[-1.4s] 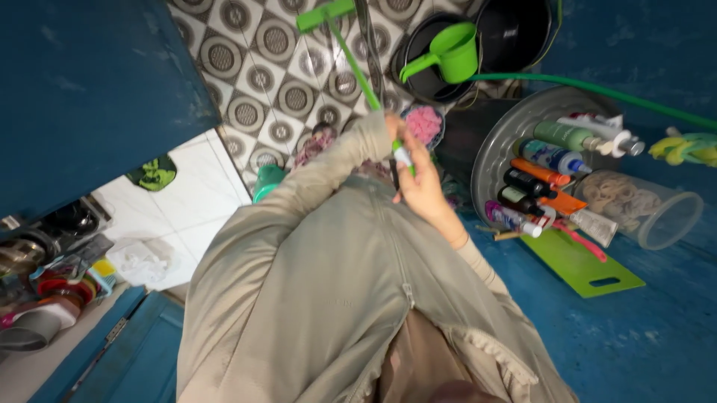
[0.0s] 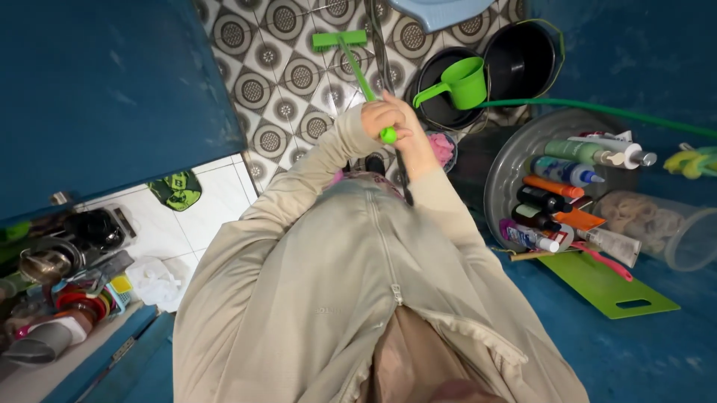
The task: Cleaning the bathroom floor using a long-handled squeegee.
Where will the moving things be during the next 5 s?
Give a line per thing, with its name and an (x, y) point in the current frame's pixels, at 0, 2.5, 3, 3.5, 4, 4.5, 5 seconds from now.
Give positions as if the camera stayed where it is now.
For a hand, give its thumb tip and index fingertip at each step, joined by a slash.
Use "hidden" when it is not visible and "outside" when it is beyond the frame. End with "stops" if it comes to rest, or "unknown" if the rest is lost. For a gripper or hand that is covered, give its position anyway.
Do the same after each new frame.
green long-handled squeegee: (361, 78) (343, 63) (365, 114) (346, 69) (342, 29) (364, 92) (354, 82)
left hand: (407, 132)/(402, 126) (382, 121)/(378, 122) (431, 171)/(418, 176) (408, 142)/(397, 140) (382, 82)/(387, 78) (415, 150)/(421, 145) (413, 167)/(419, 159)
right hand: (384, 85)/(376, 92) (355, 95)/(353, 101) (380, 151)/(371, 140) (347, 93)/(349, 99) (341, 48)/(342, 49) (357, 135)/(354, 140) (380, 127)/(383, 125)

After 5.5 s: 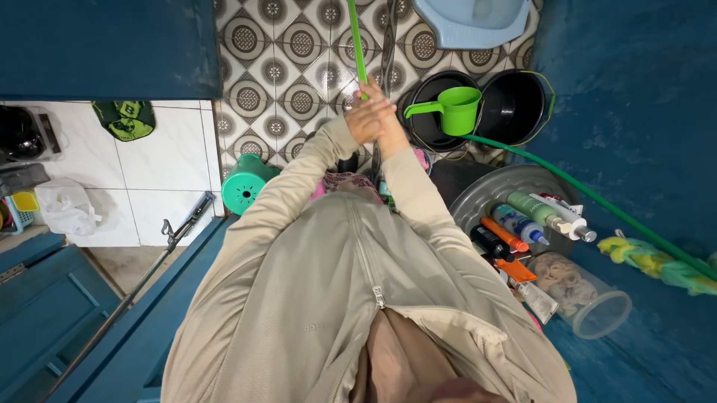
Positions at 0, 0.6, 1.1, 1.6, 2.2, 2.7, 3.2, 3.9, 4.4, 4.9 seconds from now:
green long-handled squeegee: (357, 47) (372, 88) (375, 44) (381, 68) (378, 101) (385, 63) (392, 57) (378, 112) (379, 112) (376, 66)
left hand: (387, 131)/(393, 108) (380, 162)/(375, 154) (394, 133)/(396, 109) (399, 132)/(403, 110) (404, 164)/(391, 161) (381, 121)/(383, 117) (379, 108)/(407, 94) (400, 156)/(404, 157) (389, 162)/(392, 160) (400, 126)/(398, 132)
right hand: (363, 80)/(366, 71) (381, 124)/(381, 110) (375, 78)/(376, 84) (380, 149)/(385, 120) (381, 194)/(380, 173) (380, 142)/(386, 120) (394, 125)/(397, 105) (398, 209)/(403, 190) (395, 214)/(401, 196) (381, 165)/(387, 149)

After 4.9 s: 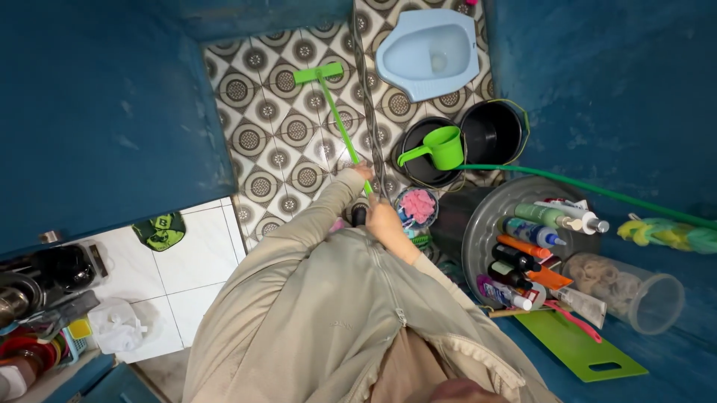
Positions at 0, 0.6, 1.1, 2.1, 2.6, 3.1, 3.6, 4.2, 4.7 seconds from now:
green long-handled squeegee: (343, 131) (327, 105) (347, 173) (324, 111) (322, 114) (342, 169) (315, 124) (298, 133) (297, 164)
left hand: (378, 172)/(378, 177) (364, 151)/(361, 140) (391, 222)/(382, 219) (358, 165)/(351, 153) (360, 169)/(359, 163) (393, 231)/(388, 224) (353, 181)/(346, 179) (325, 205)/(324, 207) (330, 253)/(333, 246)
right hand: (368, 209)/(370, 194) (351, 177)/(353, 163) (380, 246)/(380, 225) (344, 186)/(347, 169) (346, 188)/(349, 171) (383, 252)/(383, 230) (338, 202)/(341, 187) (329, 218)/(333, 199) (328, 260)/(333, 239)

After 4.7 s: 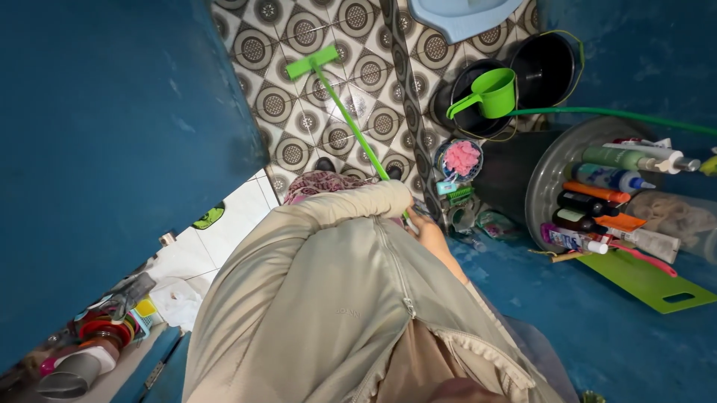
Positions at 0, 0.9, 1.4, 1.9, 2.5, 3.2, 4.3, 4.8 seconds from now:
green long-handled squeegee: (356, 132) (317, 84) (340, 152) (319, 123) (304, 96) (314, 154) (284, 126) (295, 161)
left hand: (398, 220)/(398, 212) (361, 138)/(354, 130) (402, 198)/(388, 202) (374, 172)/(367, 176) (355, 132)/(342, 125) (368, 183)/(358, 185) (340, 166)/(328, 168) (346, 182)/(339, 187)
right hand: (404, 228)/(406, 207) (344, 157)/(351, 138) (393, 234)/(387, 206) (365, 201)/(366, 179) (337, 167)/(342, 147) (346, 234)/(352, 232) (316, 200)/(323, 199) (324, 243)/(331, 239)

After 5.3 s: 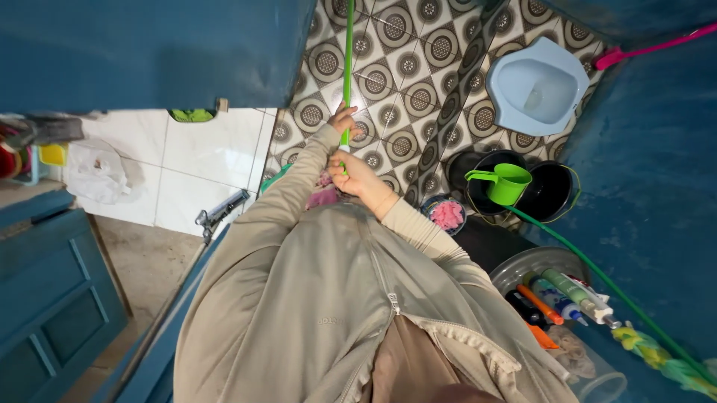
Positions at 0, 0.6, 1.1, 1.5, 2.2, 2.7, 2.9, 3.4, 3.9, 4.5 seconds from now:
green long-handled squeegee: (348, 67) (360, 79) (366, 133) (375, 96) (395, 52) (412, 145) (417, 139) (434, 76) (435, 96) (443, 138)
left hand: (364, 130)/(353, 126) (366, 145)/(368, 133) (385, 194)/(372, 189) (391, 163)/(379, 155) (394, 128)/(396, 115) (422, 203)/(410, 198) (427, 194)/(415, 189) (423, 147)/(420, 141) (423, 167)/(424, 164) (439, 199)/(428, 192)
right hand: (329, 157)/(337, 159) (343, 168)/(350, 171) (357, 225)/(364, 225) (360, 185)/(367, 187) (376, 144)/(382, 147) (406, 224)/(410, 226) (412, 219)/(415, 221) (414, 163)/(420, 166) (420, 181)/(425, 183) (432, 208)/(433, 213)

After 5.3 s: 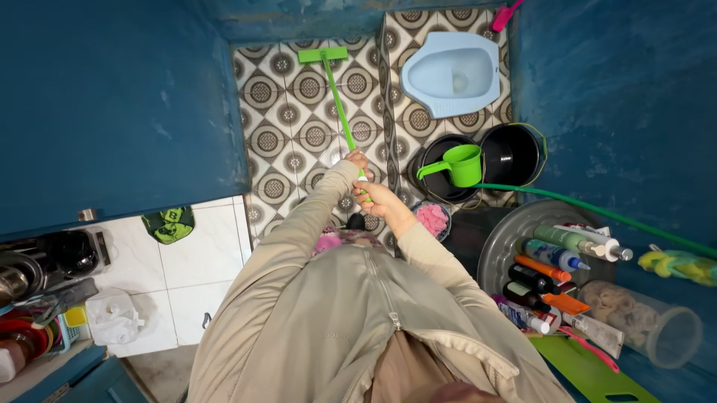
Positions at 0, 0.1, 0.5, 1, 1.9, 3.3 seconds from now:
green long-handled squeegee: (342, 115) (347, 127) (370, 184) (362, 139) (383, 162) (382, 117)
left hand: (384, 177)/(376, 168) (387, 190)/(379, 180) (409, 245)/(395, 239) (396, 203)/(386, 194) (412, 231)/(406, 221) (385, 186)/(397, 170)
right hand: (351, 182)/(356, 185) (358, 194)/(362, 197) (383, 254)/(389, 258) (378, 213)/(380, 216) (404, 234)/(406, 238) (389, 185)/(394, 191)

